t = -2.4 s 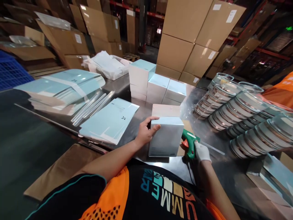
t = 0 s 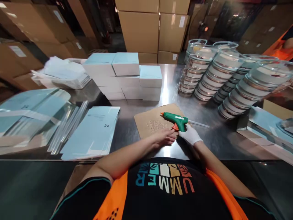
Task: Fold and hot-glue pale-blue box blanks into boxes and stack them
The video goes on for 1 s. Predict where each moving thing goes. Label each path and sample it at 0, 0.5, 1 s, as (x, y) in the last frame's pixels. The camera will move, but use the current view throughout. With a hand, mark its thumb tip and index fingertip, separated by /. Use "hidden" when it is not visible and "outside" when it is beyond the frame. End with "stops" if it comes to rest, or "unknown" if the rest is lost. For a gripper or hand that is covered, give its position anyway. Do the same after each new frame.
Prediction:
translucent glue stick: (198, 123) (193, 123) (200, 130)
right hand: (179, 132)/(181, 128) (188, 128)/(189, 122) (203, 131)/(201, 132)

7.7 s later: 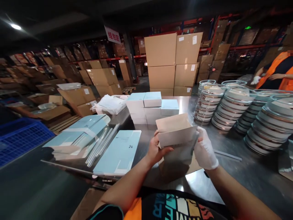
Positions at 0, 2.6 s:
pale-blue folded box: (178, 145) (183, 156)
right hand: (196, 135)/(191, 127) (205, 137)/(197, 128)

